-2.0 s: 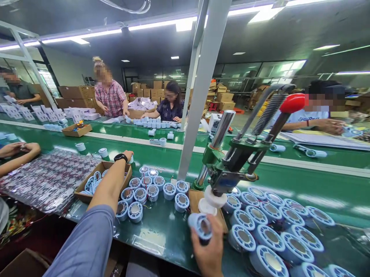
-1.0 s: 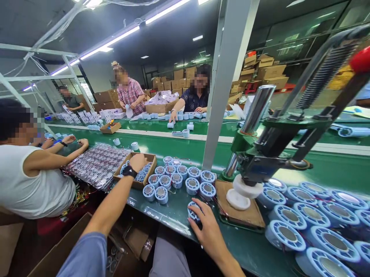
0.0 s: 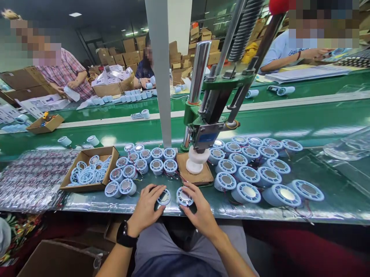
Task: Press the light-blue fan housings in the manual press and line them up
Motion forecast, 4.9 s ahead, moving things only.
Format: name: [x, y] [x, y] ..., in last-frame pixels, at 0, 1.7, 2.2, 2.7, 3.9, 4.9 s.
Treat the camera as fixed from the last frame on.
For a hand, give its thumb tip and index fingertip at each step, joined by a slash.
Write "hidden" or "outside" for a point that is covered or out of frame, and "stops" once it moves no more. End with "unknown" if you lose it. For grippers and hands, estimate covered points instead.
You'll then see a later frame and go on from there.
light-blue fan housing: [184, 197] [196, 161] [170, 182] stops
left hand: [162, 205]/[165, 186] [203, 166]/[199, 153] [165, 178]/[167, 167] [103, 153]/[106, 150] [151, 204]/[154, 189] [145, 202]/[143, 185]
right hand: [183, 203]/[179, 189] outside/[275, 25] unknown

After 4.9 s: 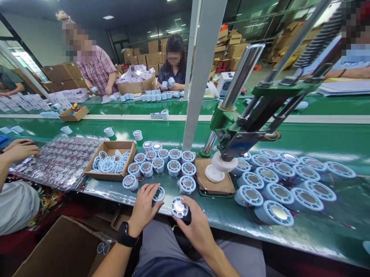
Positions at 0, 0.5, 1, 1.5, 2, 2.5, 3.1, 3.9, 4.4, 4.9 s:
press lever with red knob: [324, 65] [324, 65] [324, 65] [311, 64] [330, 57] outside [319, 64] stops
light-blue fan housing: [187, 185] [187, 185] [187, 185] [189, 183] [192, 182] [194, 181] [174, 181] stops
light-blue fan housing: [180, 207] [176, 204] [174, 203] [203, 167] [218, 166] [218, 169] [219, 170] [185, 180] [189, 183] [189, 183]
light-blue fan housing: [138, 135] [138, 135] [138, 135] [138, 135] [138, 135] [138, 135] [138, 135] [138, 135] [160, 136] [182, 199]
light-blue slotted ring cover: [158, 194] [176, 201] [175, 200] [205, 166] hidden hidden hidden hidden hidden hidden
light-blue slotted ring cover: hidden hidden hidden hidden hidden hidden hidden [97, 161] [154, 191] [154, 191]
left hand: [159, 199]/[159, 182] [178, 207]/[172, 183] [179, 206]/[173, 190] [214, 174]/[207, 159] [230, 177]/[222, 155] [197, 193]/[206, 184] [166, 178]/[168, 163] [102, 162]/[103, 160] [146, 189]/[156, 179] [154, 199]/[159, 182]
right hand: [178, 211]/[179, 201] [180, 207]/[185, 191] [204, 203]/[193, 180] outside unknown

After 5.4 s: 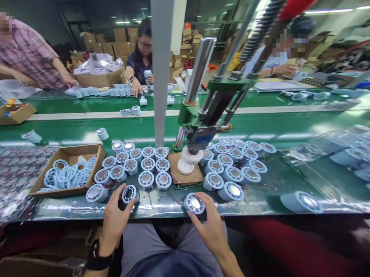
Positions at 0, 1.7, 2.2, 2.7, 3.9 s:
press lever with red knob: [267, 50] [247, 58] hidden hidden [261, 53]
light-blue fan housing: [195, 204] [177, 162] [189, 161] [188, 163] [175, 203]
light-blue slotted ring cover: [129, 194] [178, 160] hidden hidden hidden
left hand: [133, 197]/[127, 184] [184, 169]/[179, 155] [185, 170]/[181, 150] [160, 187]/[163, 172] [148, 182]/[156, 177]
right hand: [193, 209]/[195, 195] outside unknown

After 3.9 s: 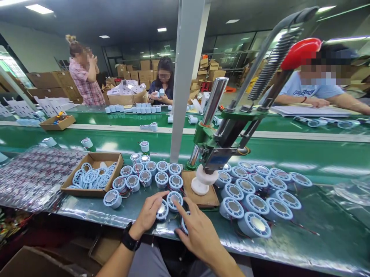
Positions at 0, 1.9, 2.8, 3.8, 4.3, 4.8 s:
light-blue fan housing: [145, 145] [145, 145] [145, 145] [160, 183] [169, 203] [153, 205]
light-blue fan housing: hidden [159, 184] [168, 224] [315, 245] hidden hidden
left hand: [162, 195]/[169, 192] [172, 199]/[177, 184] [167, 186]/[170, 176] unknown
right hand: [180, 226]/[173, 200] [266, 217]/[272, 197] [165, 244]/[163, 209] [298, 244]/[313, 231] unknown

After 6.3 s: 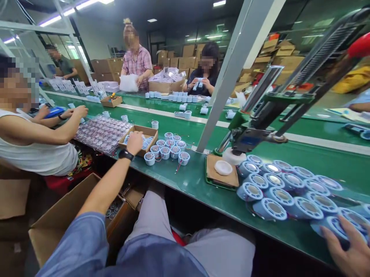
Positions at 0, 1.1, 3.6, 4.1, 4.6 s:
press lever with red knob: [327, 83] [327, 83] [344, 90] [330, 75] [330, 75]
light-blue fan housing: [184, 158] [211, 180] [226, 163] [231, 162] [204, 150]
left hand: [144, 138]/[146, 137] [182, 180]/[188, 170] [192, 172]/[197, 163] [142, 137]/[142, 136] [143, 126]/[144, 127]
right hand: [332, 231]/[346, 212] [203, 189]/[203, 181] outside [220, 162]/[243, 158] [198, 156]/[197, 147]

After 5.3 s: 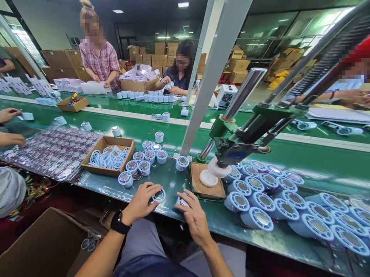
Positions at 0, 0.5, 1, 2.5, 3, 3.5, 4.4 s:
press lever with red knob: [327, 83] [327, 83] [327, 83] hidden hidden [289, 90] [289, 90]
light-blue fan housing: [183, 202] [183, 204] [183, 202] [209, 174] [209, 174] [211, 172] [181, 171]
light-blue fan housing: [159, 136] [159, 136] [159, 136] [159, 136] [165, 162] [170, 181] [163, 185]
light-blue slotted ring cover: [158, 195] [179, 199] [185, 200] hidden hidden hidden hidden
left hand: [157, 202]/[163, 187] [175, 205]/[177, 183] [184, 207]/[186, 185] [176, 151]/[175, 140] unknown
right hand: [184, 209]/[173, 204] [179, 205]/[189, 189] [183, 205]/[197, 191] unknown

